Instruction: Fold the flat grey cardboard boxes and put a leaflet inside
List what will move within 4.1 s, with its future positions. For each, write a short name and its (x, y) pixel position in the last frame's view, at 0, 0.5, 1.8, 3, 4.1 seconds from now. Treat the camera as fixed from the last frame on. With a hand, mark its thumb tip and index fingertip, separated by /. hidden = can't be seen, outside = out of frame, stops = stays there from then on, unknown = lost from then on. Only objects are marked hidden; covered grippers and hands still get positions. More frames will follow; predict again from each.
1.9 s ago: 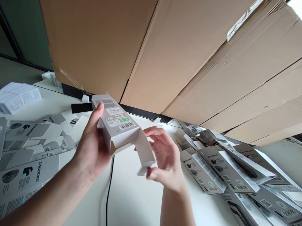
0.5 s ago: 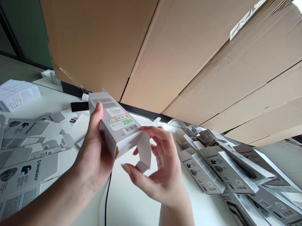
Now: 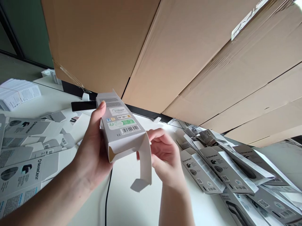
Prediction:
grey cardboard box: (121, 127) (124, 130) (122, 133) (75, 80) (74, 79)
folded white paper leaflet: hidden (87, 141) (87, 141) (94, 137) (128, 128)
right hand: (142, 161)/(148, 143) (123, 182)/(147, 139) (120, 148)/(133, 133) (89, 141)/(102, 126) (137, 121)/(126, 118)

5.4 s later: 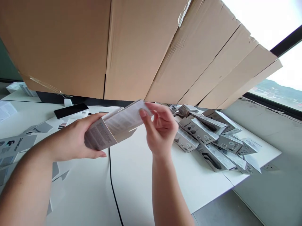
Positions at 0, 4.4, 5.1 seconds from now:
grey cardboard box: hidden (94, 157) (107, 119)
right hand: (143, 110)/(146, 104) (105, 127)/(114, 125) (141, 111)/(143, 90)

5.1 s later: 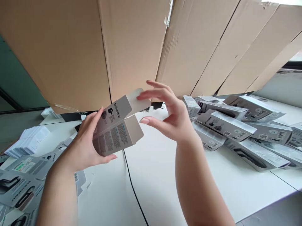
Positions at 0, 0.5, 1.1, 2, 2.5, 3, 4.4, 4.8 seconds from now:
grey cardboard box: (115, 129) (122, 122) (125, 126) (125, 136) (123, 146) (132, 163) (104, 120) (106, 122)
left hand: (114, 151)/(103, 107) (120, 139)/(111, 106) (122, 138)/(122, 111) (125, 161)/(119, 119) (117, 179)/(123, 128) unknown
right hand: (136, 119)/(136, 100) (132, 124)/(139, 102) (132, 116)/(137, 119) (132, 137)/(143, 117) (147, 165)/(151, 133) (161, 186)/(154, 154) (137, 141)/(134, 122) (127, 143)/(123, 118)

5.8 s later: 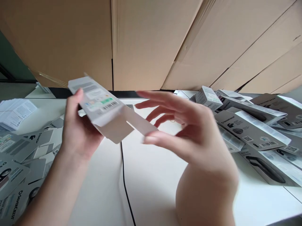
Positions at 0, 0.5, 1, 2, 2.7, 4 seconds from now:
grey cardboard box: (99, 107) (92, 108) (90, 104) (97, 106) (86, 103) (95, 108)
left hand: (89, 85)/(98, 87) (73, 85)/(95, 88) (70, 81)/(92, 83) (80, 90)/(87, 91) (72, 88)/(78, 89) (81, 87)/(93, 93)
right hand: (132, 132)/(133, 99) (102, 132)/(117, 127) (113, 143)/(119, 110) (124, 116)/(129, 123) (138, 115)/(140, 120) (106, 140)/(126, 121)

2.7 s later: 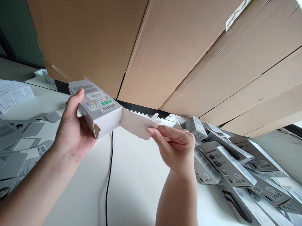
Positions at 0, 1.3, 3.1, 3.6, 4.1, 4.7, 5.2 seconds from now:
grey cardboard box: (97, 108) (104, 115) (105, 116) (105, 118) (105, 118) (105, 117) (110, 116)
left hand: (85, 90)/(91, 92) (96, 92)/(104, 100) (100, 95)/(105, 105) (101, 97)/(107, 105) (101, 96)/(107, 105) (99, 95)/(108, 103) (106, 94)/(113, 100)
right hand: (142, 131)/(142, 136) (109, 148)/(130, 134) (108, 139)/(116, 138) (114, 138)/(119, 139) (110, 139)/(116, 137) (106, 148)/(120, 126) (108, 142)/(123, 128)

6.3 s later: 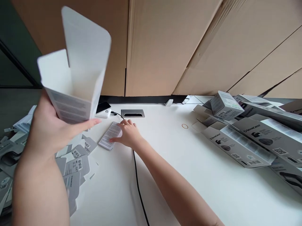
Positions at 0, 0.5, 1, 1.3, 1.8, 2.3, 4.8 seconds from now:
grey cardboard box: (75, 85) (89, 97) (91, 96) (120, 116) (136, 135) (135, 125) hidden
folded white paper leaflet: (110, 135) (109, 136) (128, 122) (202, 125) (242, 150) (142, 109) hidden
left hand: (64, 91)/(60, 85) (103, 125)/(84, 94) (99, 127)/(74, 82) (115, 129)/(112, 93) (128, 159)/(132, 116) (144, 145)/(134, 107) unknown
right hand: (108, 142)/(115, 129) (110, 134)/(117, 124) (135, 114)/(145, 117) (242, 110)/(235, 116) unknown

